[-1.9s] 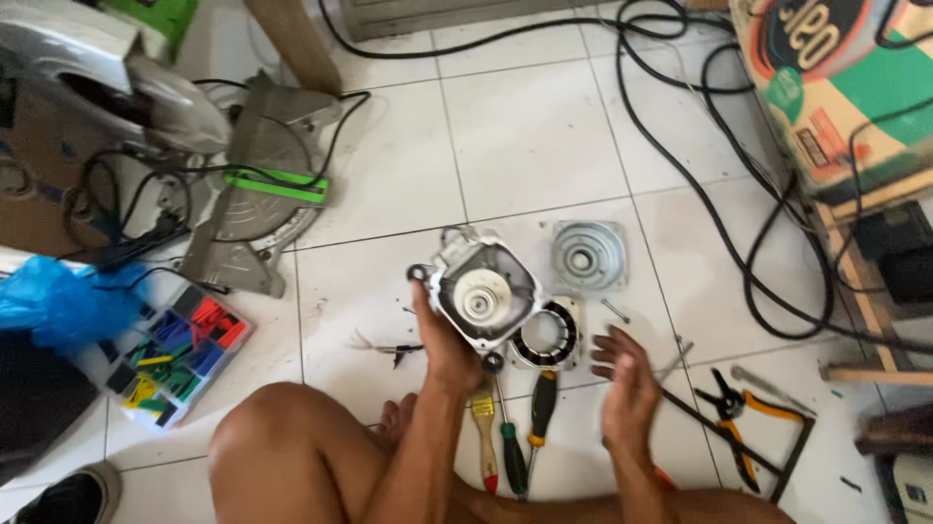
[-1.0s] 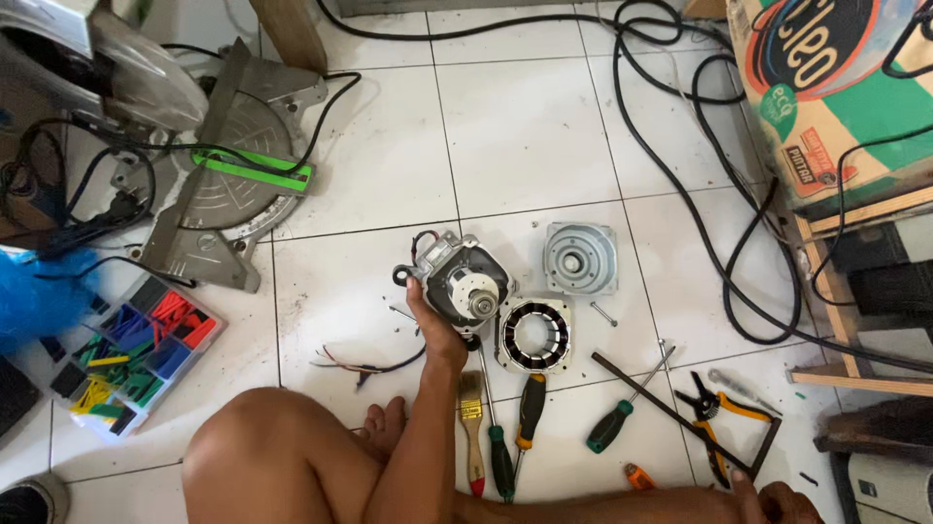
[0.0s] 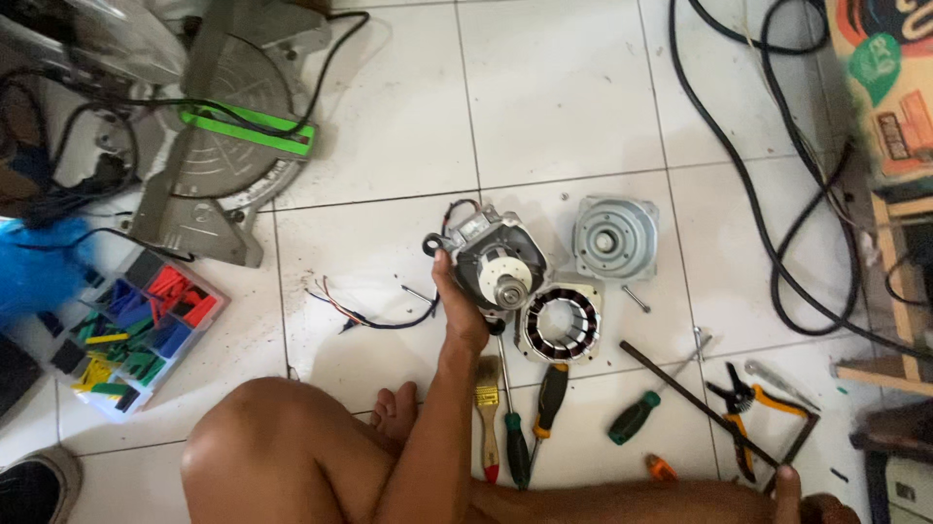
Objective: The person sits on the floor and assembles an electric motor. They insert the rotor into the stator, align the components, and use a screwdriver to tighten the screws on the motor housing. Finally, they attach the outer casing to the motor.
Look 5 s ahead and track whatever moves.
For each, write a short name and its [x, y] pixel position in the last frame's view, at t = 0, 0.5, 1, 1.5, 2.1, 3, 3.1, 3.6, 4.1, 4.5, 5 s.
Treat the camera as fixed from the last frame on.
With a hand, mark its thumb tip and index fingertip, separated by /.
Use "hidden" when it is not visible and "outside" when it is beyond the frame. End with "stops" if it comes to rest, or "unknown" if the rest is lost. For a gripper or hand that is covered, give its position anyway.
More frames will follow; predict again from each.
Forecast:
motor housing with rotor and wires: [494, 268] [494, 270] [492, 271] [489, 270] [490, 268] [491, 270] [491, 271] [493, 271] [495, 271] [504, 272] [520, 280]
ring-shaped stator with copper coils: [560, 323] [560, 323] [558, 325] [579, 330] [584, 329] [584, 329] [585, 327] [581, 327] [595, 334] [655, 371] [684, 406]
left hand: [441, 255]/[479, 241] [440, 264]/[479, 240] [436, 253]/[483, 239] [434, 252]/[480, 237] [434, 254]/[479, 238] [434, 253]/[479, 238] [435, 253]/[479, 238] [437, 252]/[482, 239] [441, 254]/[486, 240] [453, 262]/[493, 241] [472, 262]/[503, 244]

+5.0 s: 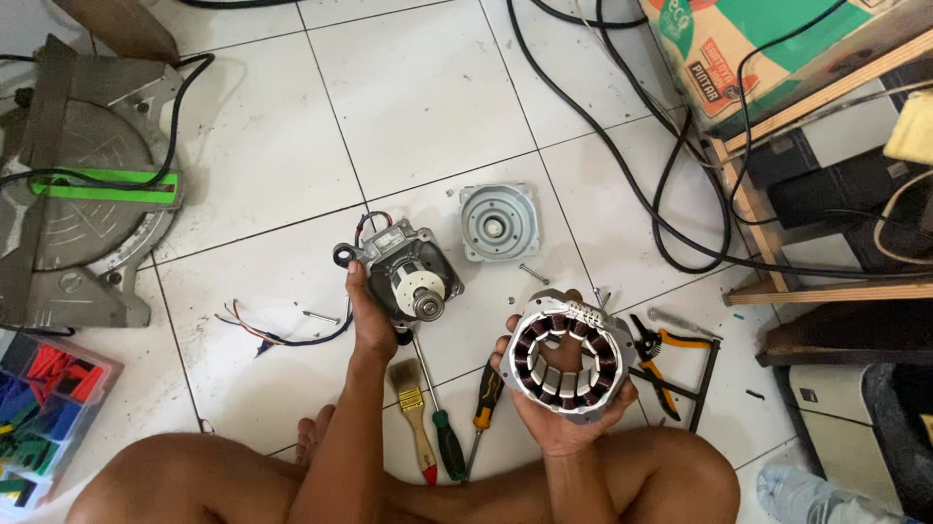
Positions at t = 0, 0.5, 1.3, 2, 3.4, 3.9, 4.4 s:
motor housing with rotor and wires: [408, 277] [412, 273] [426, 278] [427, 280] [444, 282] stops
ring-shaped stator with copper coils: [566, 357] [557, 353] [543, 327] [506, 307] [493, 323] [488, 323] [484, 326]
left hand: [353, 269]/[387, 246] [362, 270]/[392, 247] [392, 276]/[406, 264] [403, 279]/[413, 274] [413, 283]/[442, 283] [428, 312]/[415, 280] [413, 331]/[398, 294]
right hand: [630, 392]/[574, 304] [614, 391]/[571, 304] [543, 376]/[577, 297] [480, 348]/[558, 285] [444, 342]/[533, 298] [442, 341]/[530, 297] [436, 346]/[521, 302]

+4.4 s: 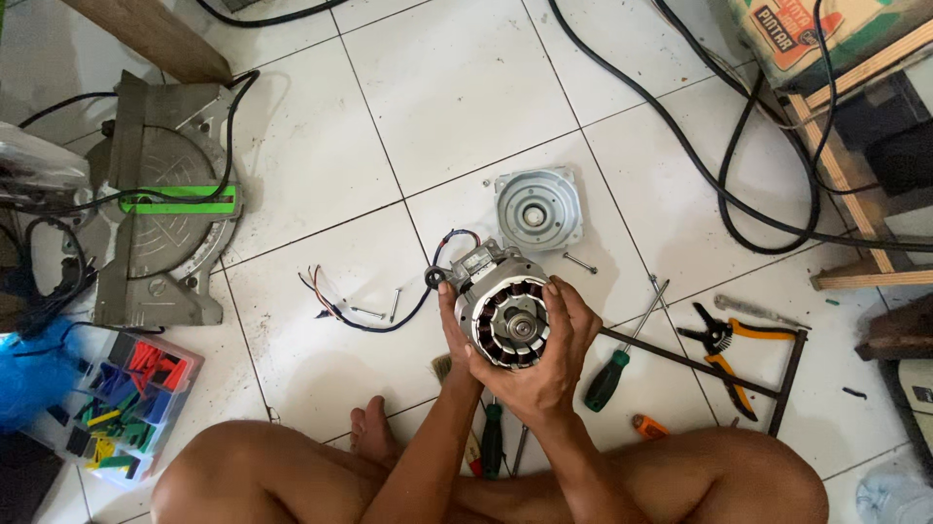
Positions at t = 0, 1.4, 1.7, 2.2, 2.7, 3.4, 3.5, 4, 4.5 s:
motor housing with rotor and wires: [480, 272] [507, 310] [513, 310] [510, 307] [451, 282] [427, 272] [422, 270] [408, 267] [418, 269]
ring-shaped stator with copper coils: [513, 320] [565, 340] [566, 341] [554, 338] [610, 335] [594, 329] [580, 319] [481, 318] [479, 319]
left hand: [456, 324]/[441, 287] [547, 366]/[440, 265] [539, 356]/[486, 278] [533, 350]/[486, 276] [475, 323]/[421, 266] [443, 304]/[397, 278] [442, 300]/[392, 275] [428, 300]/[383, 283] [439, 301]/[390, 281]
right hand: [467, 341]/[550, 295] [592, 354]/[631, 275] [593, 357]/[634, 277] [587, 351]/[631, 274] [659, 353]/[661, 284] [642, 330]/[614, 290] [619, 328]/[604, 291] [483, 334]/[536, 273] [473, 332]/[522, 272]

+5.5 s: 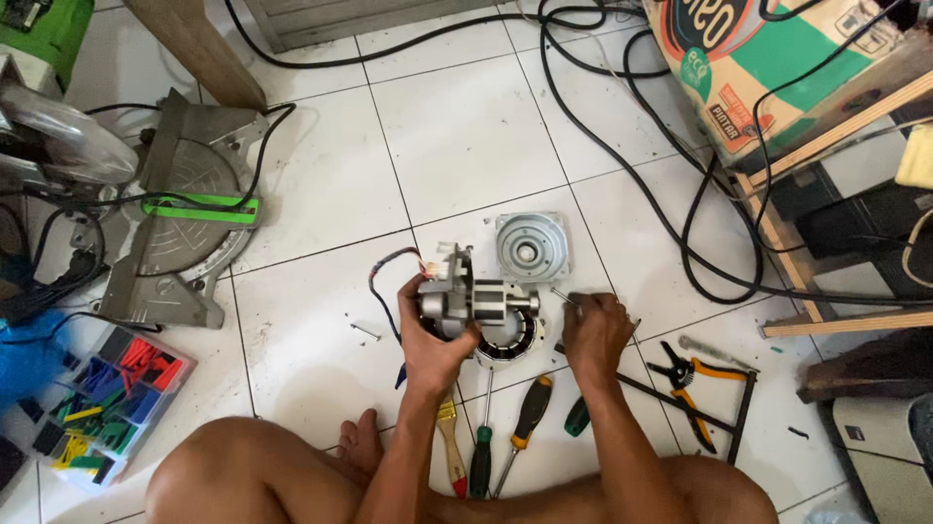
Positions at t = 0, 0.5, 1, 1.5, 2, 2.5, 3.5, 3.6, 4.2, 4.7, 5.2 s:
motor housing with rotor and wires: [465, 298] [476, 306] [478, 305] [481, 308] [474, 301] [472, 301] [478, 304] [476, 300] [471, 297] [453, 293] [452, 302]
long silver bolt: [561, 297] [520, 305] [513, 306] [512, 310] [508, 325] [504, 335] [504, 345] [497, 355] [503, 331] [495, 328] [486, 345]
left hand: [482, 330]/[430, 279] [494, 340]/[444, 281] [493, 342]/[443, 282] [496, 344]/[447, 282] [482, 335]/[443, 284] [480, 332]/[440, 285] [485, 334]/[443, 284] [483, 330]/[441, 282] [478, 330]/[438, 283] [468, 324]/[428, 286] [441, 330]/[446, 294]
right hand: [570, 313]/[574, 304] [534, 327]/[536, 320] [522, 323]/[524, 312] [521, 329]/[524, 326] [520, 347]/[523, 341] [516, 356]/[516, 349] [523, 366]/[515, 355] [517, 374]/[511, 361] [502, 344]/[506, 332] [496, 345]/[495, 338] [495, 360]/[492, 354]

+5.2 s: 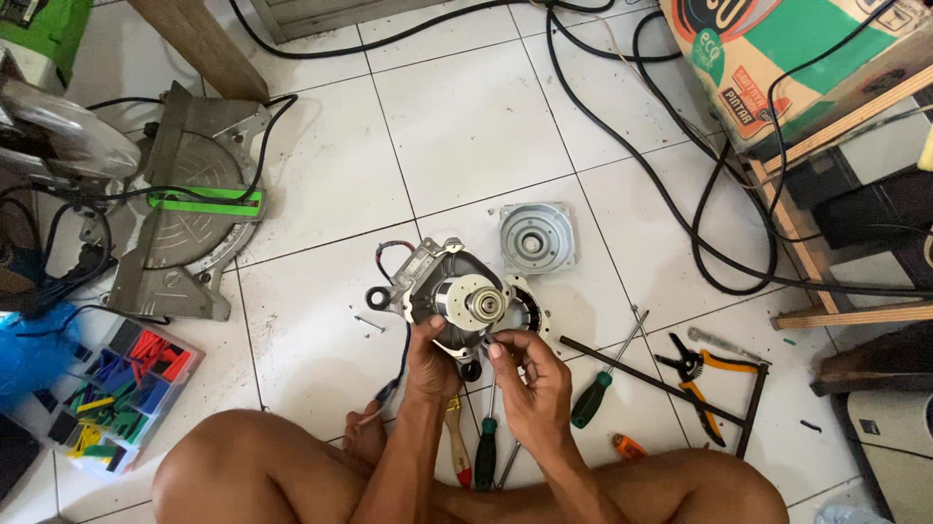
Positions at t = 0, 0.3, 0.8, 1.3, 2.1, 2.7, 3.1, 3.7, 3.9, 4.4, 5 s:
motor housing with rotor and wires: [455, 295] [459, 295] [463, 297] [457, 290] [466, 296] [461, 292] [478, 300] [475, 301] [468, 297] [429, 284] [445, 290]
long silver bolt: [488, 339] [502, 330] [508, 336] [458, 367] [496, 339] [491, 347] [501, 341] [533, 330] [508, 336] [576, 307] [589, 314]
left hand: [444, 324]/[449, 287] [441, 318]/[463, 295] [462, 316]/[461, 283] [460, 319]/[440, 284] [473, 324]/[457, 291] [479, 328]/[453, 288] [490, 332]/[480, 306] [478, 330]/[455, 295] [473, 325]/[448, 288] [444, 310]/[417, 283] [469, 321]/[439, 293]
right hand: [498, 355]/[495, 349] [510, 348]/[503, 345] [515, 349]/[503, 358] [467, 391]/[458, 391] [501, 354]/[489, 370] [492, 365]/[483, 382] [505, 356]/[495, 375] [534, 345]/[526, 368] [513, 355]/[508, 376] [577, 329]/[574, 330] [591, 331]/[598, 330]

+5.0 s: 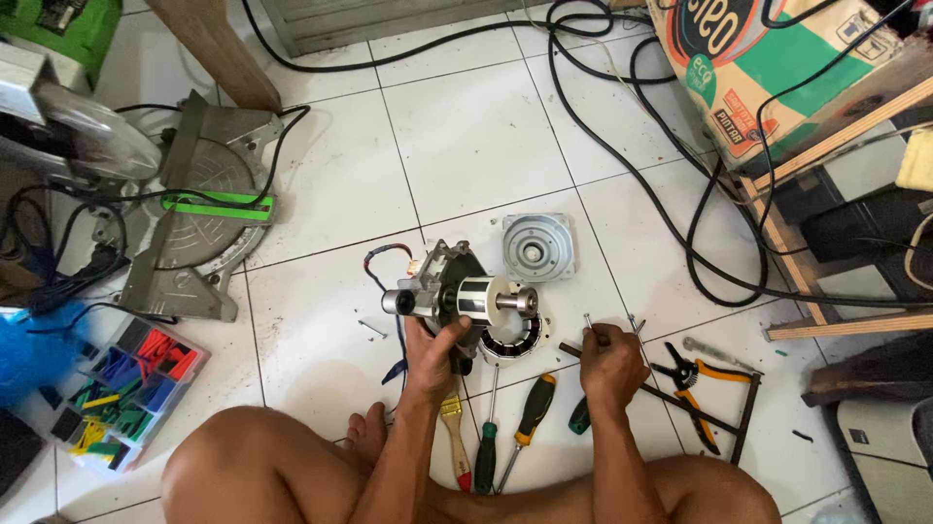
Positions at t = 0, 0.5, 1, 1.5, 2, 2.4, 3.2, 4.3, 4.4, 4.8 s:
motor housing with rotor and wires: [452, 293] [425, 301] [320, 429] [385, 387] [434, 314] [450, 302] [465, 306] [448, 330] stops
paintbrush with red-tipped wooden handle: [452, 419] [452, 419] [452, 419] [500, 410] [514, 429] stops
left hand: [474, 323]/[446, 296] [436, 343]/[409, 293] [334, 497]/[286, 399] [418, 454]/[342, 368] [447, 341]/[418, 304] [473, 337]/[429, 272] [479, 344]/[435, 277] [412, 287]/[476, 294] stops
right hand: [590, 339]/[597, 338] [498, 446]/[502, 450] outside [456, 499]/[489, 491] [499, 398]/[515, 316] [489, 351]/[487, 300] [491, 357]/[512, 296] [507, 366]/[514, 303] [545, 350]/[514, 303] [509, 361]/[516, 332]

